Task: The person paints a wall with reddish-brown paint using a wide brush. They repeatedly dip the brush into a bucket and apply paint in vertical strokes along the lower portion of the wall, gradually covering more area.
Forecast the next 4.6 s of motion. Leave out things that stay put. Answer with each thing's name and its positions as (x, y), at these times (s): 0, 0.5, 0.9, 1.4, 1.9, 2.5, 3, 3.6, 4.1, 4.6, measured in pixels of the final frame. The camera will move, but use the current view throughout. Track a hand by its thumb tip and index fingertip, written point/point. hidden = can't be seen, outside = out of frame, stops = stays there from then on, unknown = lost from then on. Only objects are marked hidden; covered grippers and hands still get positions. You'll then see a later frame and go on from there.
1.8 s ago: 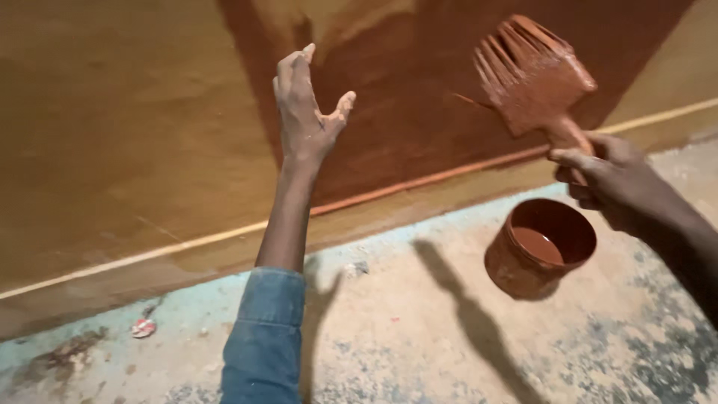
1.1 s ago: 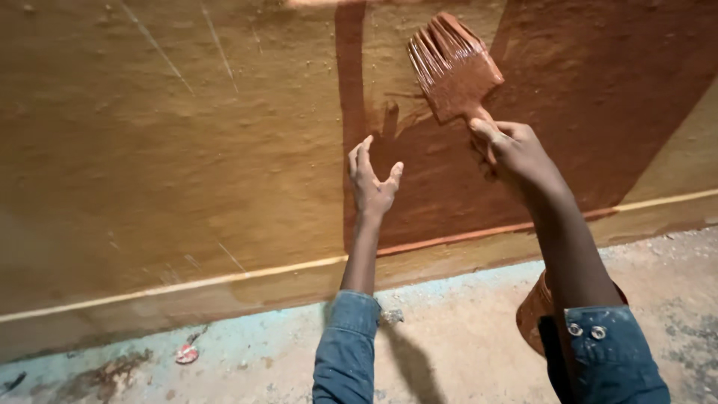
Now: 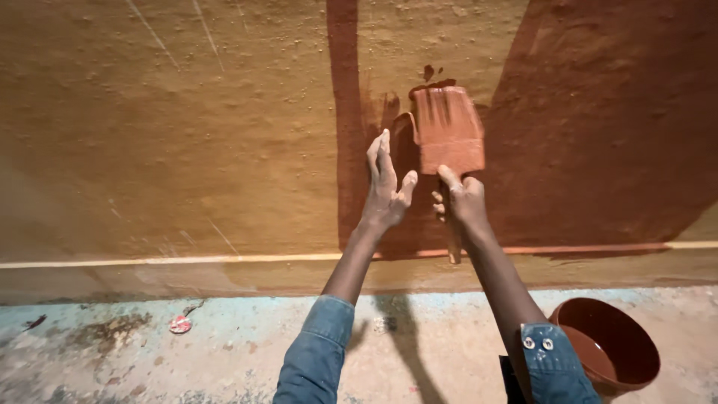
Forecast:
wide paint brush: (451, 154) (487, 160) (401, 181) (483, 173) (428, 182) (455, 180) (517, 167) (396, 193) (517, 147) (381, 183)
left hand: (412, 175)/(382, 133) (396, 156)/(372, 130) (386, 155)/(361, 132) (391, 164)/(376, 136) (397, 162)/(380, 135) (429, 195)/(420, 164) (419, 189)/(406, 159) (374, 165)/(363, 144) (365, 162)/(354, 141) (357, 164)/(347, 147)
right hand: (443, 168)/(443, 187) (474, 168)/(466, 188) (391, 194)/(392, 218) (469, 176)/(461, 195) (414, 193)/(418, 214) (454, 195)/(455, 211) (505, 168)/(491, 183) (388, 206)/(395, 223) (507, 148)/(489, 165) (373, 202)/(383, 220)

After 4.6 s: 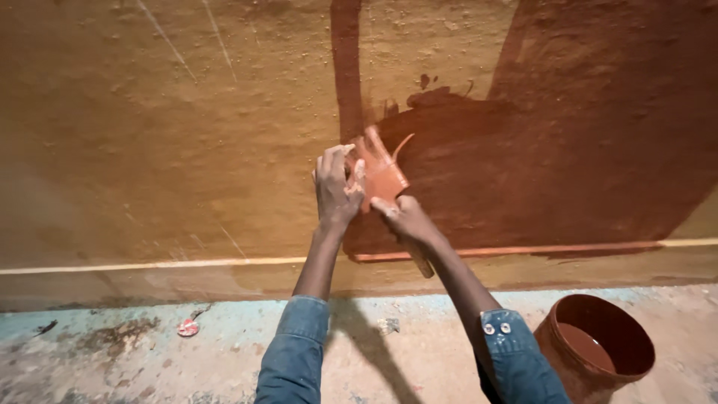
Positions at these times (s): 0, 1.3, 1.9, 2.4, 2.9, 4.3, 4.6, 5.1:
wide paint brush: (385, 182) (372, 180) (520, 128) (510, 117) (539, 96) (541, 122) (548, 104) (358, 161)
left hand: (361, 164)/(352, 147) (339, 150)/(327, 132) (372, 164)/(364, 138) (388, 169)/(378, 141) (424, 173)/(412, 141) (425, 152)/(422, 138) (399, 142)/(395, 127) (315, 140)/(320, 121)
right hand: (376, 200)/(387, 217) (370, 189)/(380, 214) (536, 138)/(500, 150) (501, 127)/(483, 145) (518, 130)/(541, 124) (541, 148)/(539, 138) (524, 137)/(545, 117) (369, 183)/(362, 175)

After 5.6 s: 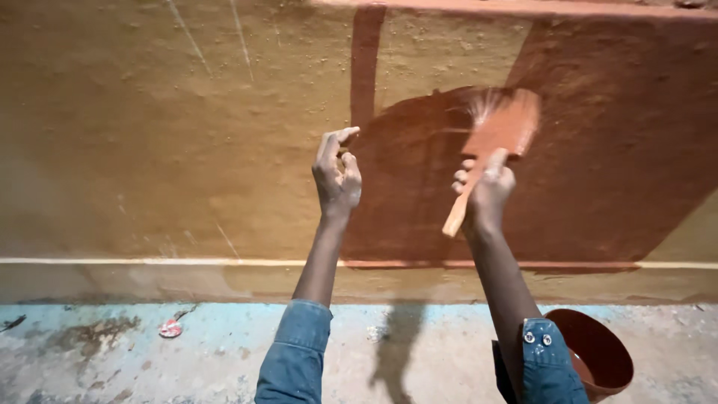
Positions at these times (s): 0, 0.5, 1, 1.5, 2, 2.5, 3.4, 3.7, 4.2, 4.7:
wide paint brush: (497, 139) (485, 134) (451, 138) (381, 146) (432, 141) (401, 157) (465, 141) (389, 161) (503, 156) (464, 159)
left hand: (341, 160)/(351, 131) (359, 157)/(360, 131) (348, 153)/(346, 128) (343, 154)/(340, 128) (333, 151)/(331, 127) (345, 155)/(346, 138) (351, 164)/(344, 141) (357, 169)/(360, 161) (386, 184)/(388, 170) (376, 178)/(377, 168)
right hand: (501, 151)/(481, 157) (499, 144)/(467, 148) (462, 145)/(434, 159) (390, 153)/(374, 174) (436, 151)/(410, 165) (405, 163)/(388, 186) (445, 158)/(442, 173) (386, 182)/(388, 191) (488, 175)/(484, 182) (445, 184)/(455, 188)

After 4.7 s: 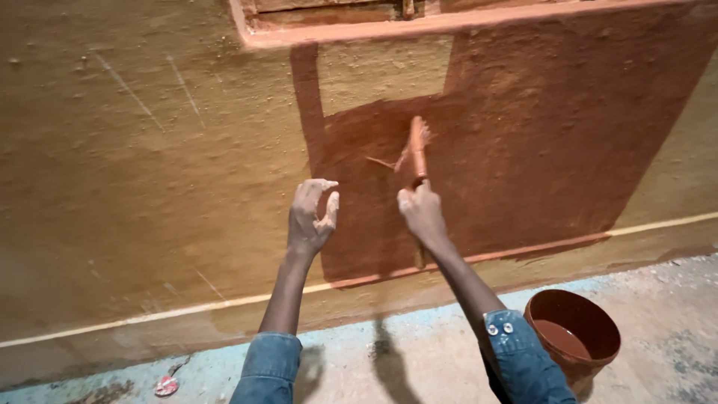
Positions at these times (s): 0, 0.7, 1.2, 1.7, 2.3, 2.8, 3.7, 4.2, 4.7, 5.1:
wide paint brush: (418, 160) (360, 152) (365, 215) (468, 135) (384, 188) (366, 188) (345, 210) (371, 188) (414, 115) (354, 179)
left hand: (333, 194)/(332, 185) (313, 192)/(304, 173) (335, 200)/(333, 186) (355, 213)/(350, 196) (321, 203)/(317, 190) (322, 194)/(313, 177) (301, 201)/(291, 190) (308, 210)/(301, 196) (306, 219)/(299, 205) (308, 222)/(294, 205)
right hand: (405, 187)/(415, 189) (358, 184)/(372, 186) (375, 238)/(389, 246) (457, 158)/(460, 176) (387, 223)/(393, 228) (383, 212)/(386, 214) (359, 244)/(361, 239) (387, 207)/(395, 210) (410, 161)/(421, 160) (374, 206)/(375, 206)

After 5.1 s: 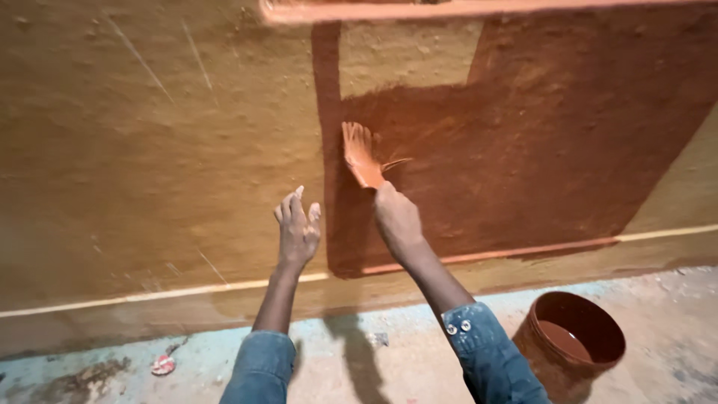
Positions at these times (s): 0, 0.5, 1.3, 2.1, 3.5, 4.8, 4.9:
wide paint brush: (365, 167) (361, 255) (529, 239) (491, 283) (587, 299) (707, 335) (707, 326)
left hand: (316, 209)/(302, 190) (333, 215)/(323, 203) (417, 263)/(406, 246) (469, 239)/(477, 236) (561, 315)/(572, 286) (548, 334)/(541, 272) (552, 333)/(543, 268)
right hand: (383, 196)/(384, 196) (373, 263)/(361, 246) (506, 259)/(508, 268) (513, 289)/(515, 289) (609, 312)/(608, 307) outside outside

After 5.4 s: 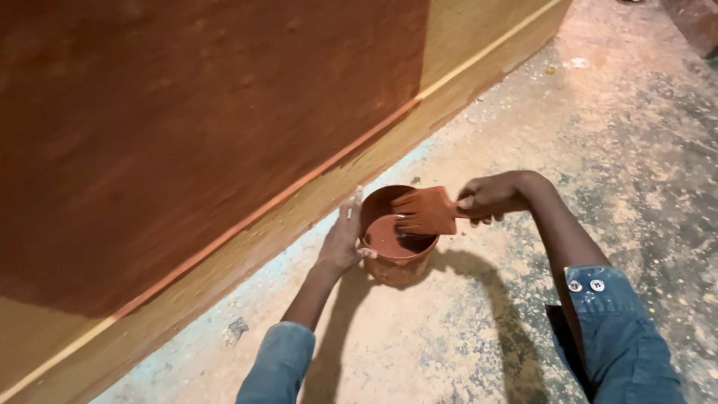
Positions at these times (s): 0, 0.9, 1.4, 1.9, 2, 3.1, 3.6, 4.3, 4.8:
wide paint brush: (434, 211) (248, 25) outside outside outside outside outside outside outside
left hand: (373, 260)/(355, 188) outside outside outside outside outside outside outside outside
right hand: (457, 207)/(464, 216) (301, 103)/(307, 92) outside outside outside (127, 70)/(145, 40) (73, 96)/(74, 26) outside outside

